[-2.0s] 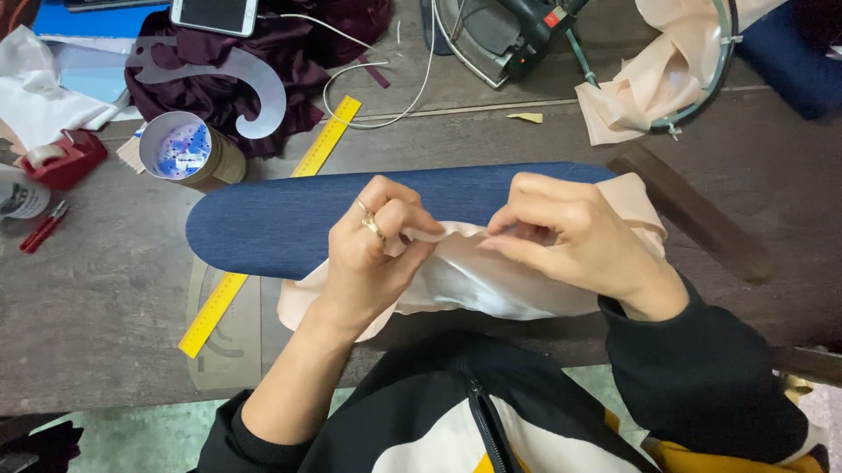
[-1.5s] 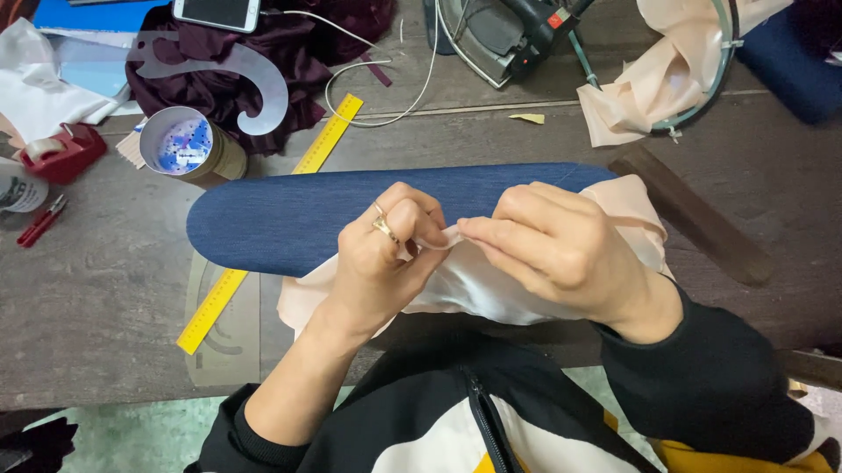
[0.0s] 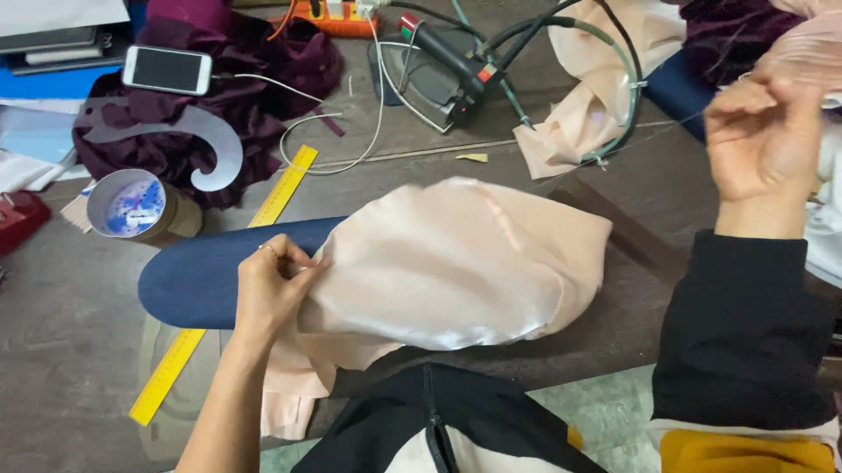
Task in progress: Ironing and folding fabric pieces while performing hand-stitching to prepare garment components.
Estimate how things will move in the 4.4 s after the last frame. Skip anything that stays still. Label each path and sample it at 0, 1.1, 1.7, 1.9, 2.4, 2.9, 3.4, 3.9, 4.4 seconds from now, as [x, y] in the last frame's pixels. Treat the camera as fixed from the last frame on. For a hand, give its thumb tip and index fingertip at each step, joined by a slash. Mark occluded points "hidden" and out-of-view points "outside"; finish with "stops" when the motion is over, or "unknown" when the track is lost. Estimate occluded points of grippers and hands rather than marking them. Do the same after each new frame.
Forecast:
peach satin fabric piece: [441, 269] [419, 290] [423, 293] [420, 292] [432, 303] [433, 300] [426, 307] [421, 314] [412, 313]
white basting thread: [664, 129] hidden [379, 231] [380, 230] [257, 253] hidden hidden hidden hidden
left hand: [324, 262]/[307, 272] [340, 275]/[316, 226] [350, 225]/[349, 221] [302, 216]/[305, 218] [200, 241]/[199, 252] [278, 227]/[272, 229] outside [28, 334]/[26, 346] [325, 391]/[273, 361]
right hand: [765, 80]/[780, 89] [424, 194]/[425, 196] [448, 216]/[435, 210] [453, 242]/[439, 236] [451, 241]/[440, 240] [453, 239]/[443, 238] [448, 241]/[440, 242] stops

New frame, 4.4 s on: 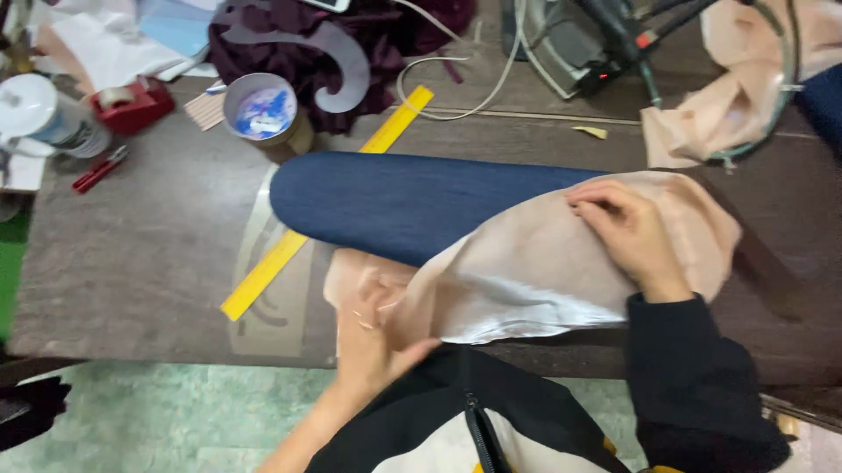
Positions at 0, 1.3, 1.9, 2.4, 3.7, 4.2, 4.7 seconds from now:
peach satin fabric piece: [526, 269] [502, 280] [482, 245] [486, 248] [466, 254] [450, 257] [460, 253]
steam iron with red button: [585, 46] [585, 46] [585, 46] [582, 36] [794, 158] [771, 204] [821, 233]
left hand: [419, 325]/[379, 285] [185, 213]/[183, 221] [317, 147]/[294, 171] [318, 151]/[300, 177] [301, 152]/[284, 170] [290, 155]/[278, 174] [294, 156]/[272, 174]
right hand: [579, 204]/[570, 204] outside [726, 210]/[711, 202] outside/[572, 12] [787, 111]/outside [765, 193]/outside [838, 205]/outside

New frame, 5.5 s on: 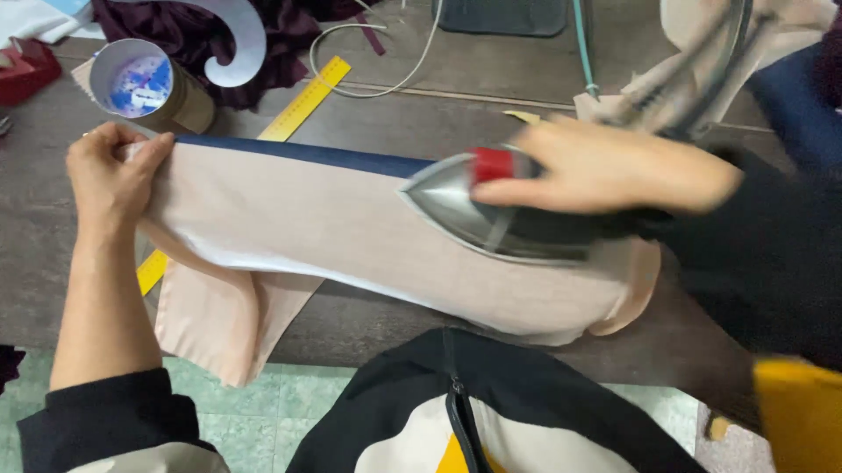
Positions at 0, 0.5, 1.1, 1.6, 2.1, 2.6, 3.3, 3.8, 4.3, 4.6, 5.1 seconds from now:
peach satin fabric piece: [375, 239] [371, 242] [336, 236] [287, 246] [344, 229] [348, 231] [381, 242] [336, 262] [344, 255] [352, 254] [366, 266]
steam iron with red button: [513, 208] [727, 291] [433, 160] [166, 163] [444, 205] [691, 274] [527, 19] [573, 80] [505, 191] [565, 172] [527, 27]
left hand: [168, 141]/[147, 157] [166, 140]/[143, 155] [135, 153]/[120, 135] [121, 146]/[101, 134] [134, 148]/[117, 134] [126, 145]/[116, 137] [98, 164]/[102, 152] [77, 185]/[79, 173] [86, 180]/[88, 163] [80, 182]/[83, 163] [71, 190]/[75, 173]
right hand: [479, 198]/[551, 201] [732, 245]/[776, 279] [405, 111]/[498, 151] [49, 120]/[143, 131] [400, 164]/[481, 178] [714, 211]/[779, 273] outside [573, 17]/[653, 49] [482, 178]/[551, 177] [553, 126]/[607, 140] outside

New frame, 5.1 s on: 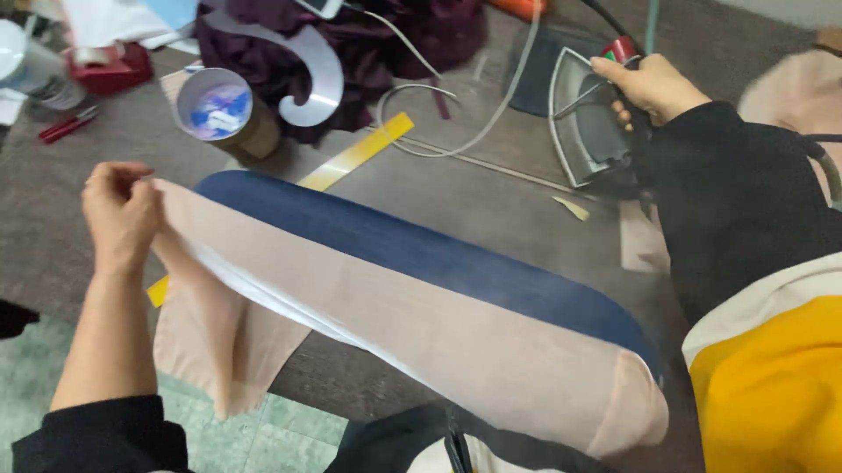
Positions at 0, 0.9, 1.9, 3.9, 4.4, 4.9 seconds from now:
peach satin fabric piece: [388, 315] [388, 283] [368, 301] [236, 208] [325, 291] [387, 304]
steam iron with red button: [599, 121] [597, 104] stops
dark wooden tailor's clapper: [700, 372] [688, 351] [280, 285] hidden [247, 208] [641, 301]
left hand: [141, 189]/[148, 174] [157, 160]/[168, 147] [160, 165]/[170, 153] outside [169, 186]/[194, 156] [194, 197]/[188, 190]
right hand: [593, 63]/[618, 88] [676, 374]/[719, 357] [353, 307]/[348, 246] unknown

